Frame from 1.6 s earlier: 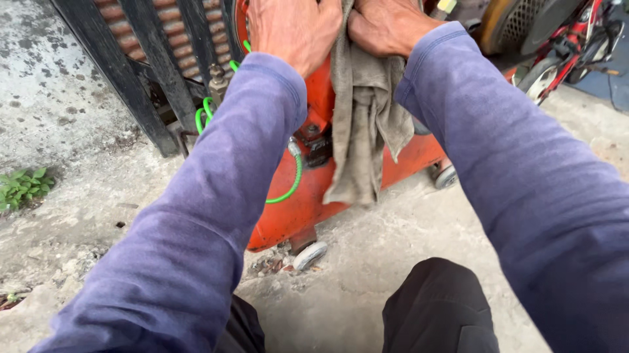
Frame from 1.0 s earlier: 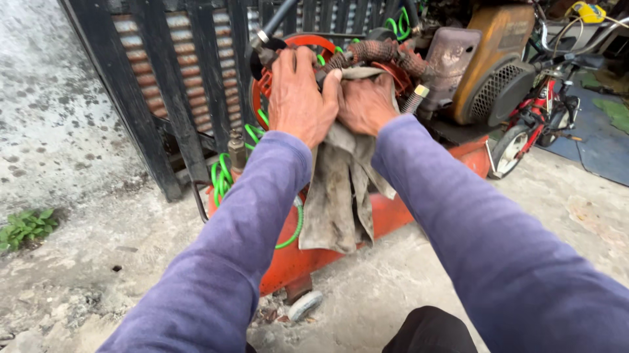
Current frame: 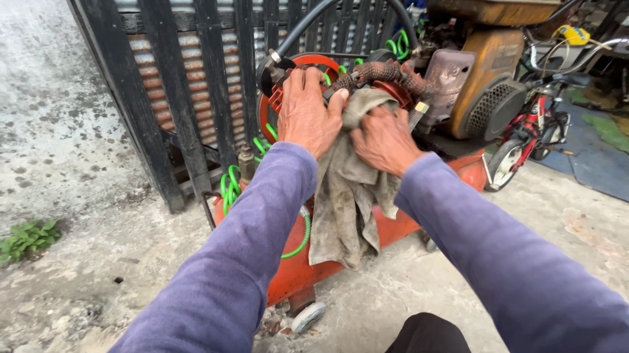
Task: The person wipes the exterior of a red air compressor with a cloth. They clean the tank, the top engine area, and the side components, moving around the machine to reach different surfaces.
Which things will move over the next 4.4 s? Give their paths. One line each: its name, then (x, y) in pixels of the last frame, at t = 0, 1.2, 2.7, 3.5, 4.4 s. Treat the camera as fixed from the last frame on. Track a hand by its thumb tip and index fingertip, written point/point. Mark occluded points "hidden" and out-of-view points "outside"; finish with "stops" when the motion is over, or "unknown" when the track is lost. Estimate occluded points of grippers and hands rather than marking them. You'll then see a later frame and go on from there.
grey-beige cleaning cloth: (354, 176) (348, 179) (354, 205) (353, 197) (349, 186)
right hand: (357, 134)/(367, 129) (350, 120)/(350, 115) (364, 149)/(370, 151) (349, 163)/(361, 144) (336, 156)/(348, 149)

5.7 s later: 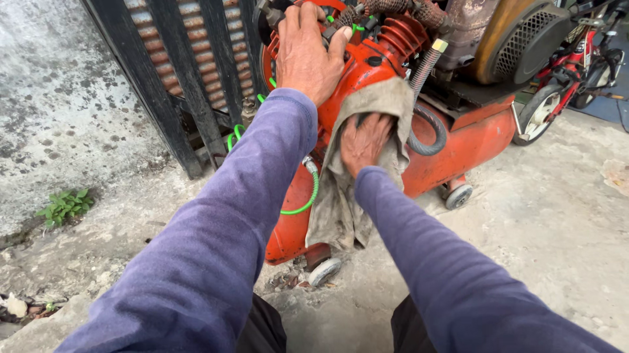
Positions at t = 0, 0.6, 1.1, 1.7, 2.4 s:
grey-beige cleaning cloth: (356, 162) (357, 175) (373, 198) (374, 193) (371, 208)
right hand: (351, 113)/(378, 102) (356, 134)/(382, 124) (367, 179)/(378, 168) (372, 169)/(375, 150) (378, 172)/(372, 159)

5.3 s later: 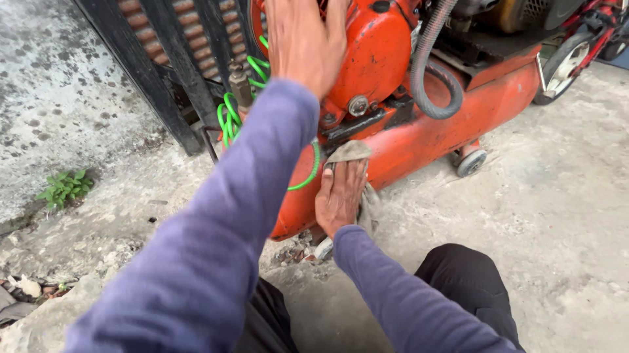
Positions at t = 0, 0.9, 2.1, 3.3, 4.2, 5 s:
grey-beige cleaning cloth: (354, 176) (345, 198) (339, 215) (306, 177) (297, 162) (298, 155)
left hand: outside (317, 204)/(296, 176) (333, 191)/(327, 191) (234, 143)/(223, 144) (245, 152)/(228, 151) (235, 148)/(226, 155)
right hand: (327, 171)/(342, 150) (286, 196)/(287, 160) (335, 208)/(332, 209) (287, 197)/(284, 179) (265, 167)/(288, 137) (262, 150)/(282, 128)

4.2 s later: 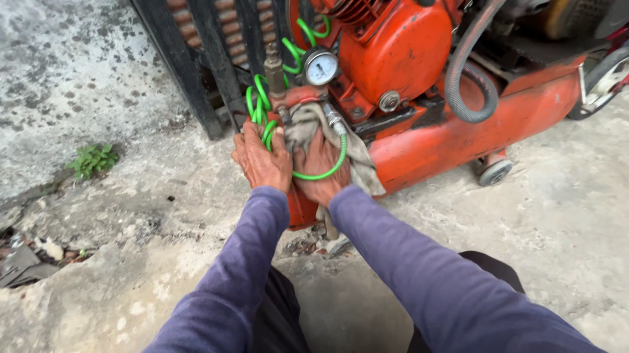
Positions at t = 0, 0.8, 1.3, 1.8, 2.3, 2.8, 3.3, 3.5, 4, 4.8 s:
grey-beige cleaning cloth: (329, 147) (330, 141) (328, 139) (330, 146) (331, 146) (353, 177) (346, 144) (358, 167) (323, 156) (330, 154)
left hand: (280, 133)/(263, 130) (270, 127)/(260, 134) stops
right hand: (297, 149)/(322, 122) (295, 132)/(316, 112) (310, 139)/(314, 133) (307, 150)/(310, 143) (318, 150)/(318, 144) (366, 163)/(368, 154) (363, 111)/(350, 111) (366, 161)/(358, 155) (282, 180)/(285, 159) (306, 170)/(309, 164)

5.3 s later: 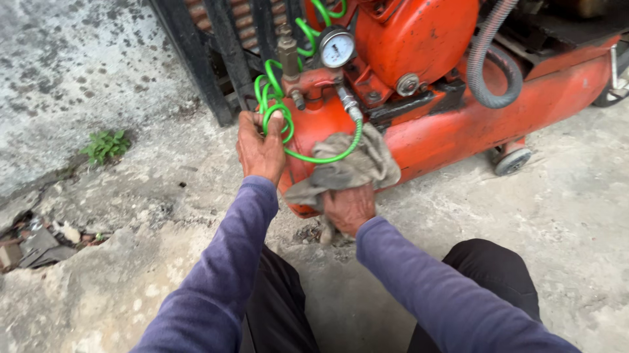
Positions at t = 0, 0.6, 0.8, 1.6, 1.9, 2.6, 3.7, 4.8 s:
grey-beige cleaning cloth: (346, 169) (317, 180) (314, 184) (241, 203) (262, 167) (245, 120) (243, 123) (286, 202)
left hand: (278, 115)/(268, 126) (286, 119)/(272, 129) (288, 120)/(273, 126) (194, 164)/(207, 167) (251, 153)/(263, 160) (260, 117)/(261, 115) (259, 111)/(258, 106) (273, 185)/(284, 189)
right hand: (319, 186)/(317, 174) (296, 210)/(286, 191) (293, 215)/(287, 202) (238, 176)/(241, 169) (327, 83)/(336, 85) (332, 90)/(334, 104) (331, 89)/(337, 106) (335, 83)/(338, 96)

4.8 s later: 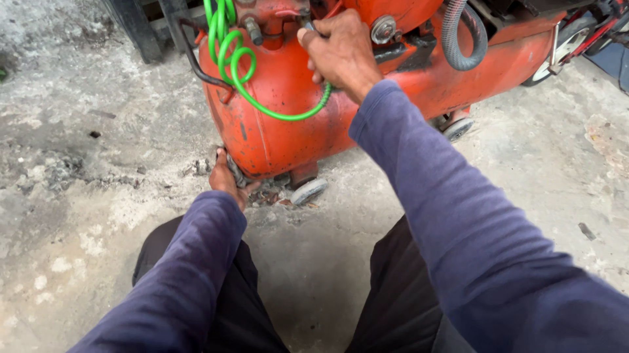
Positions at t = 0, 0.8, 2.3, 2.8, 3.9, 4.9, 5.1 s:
grey-beige cleaning cloth: (234, 171) (212, 140) (223, 162) (207, 135) (414, 109) outside outside
left hand: (218, 151)/(230, 155) (212, 124)/(202, 146) (232, 142)/(206, 156) (207, 103)/(207, 113) (433, 126)/(406, 91) outside unknown
right hand: (299, 27)/(301, 45) (305, 30)/(312, 51) (292, 35)/(304, 54) (293, 31)/(300, 51) (412, 123)/(408, 115) outside outside

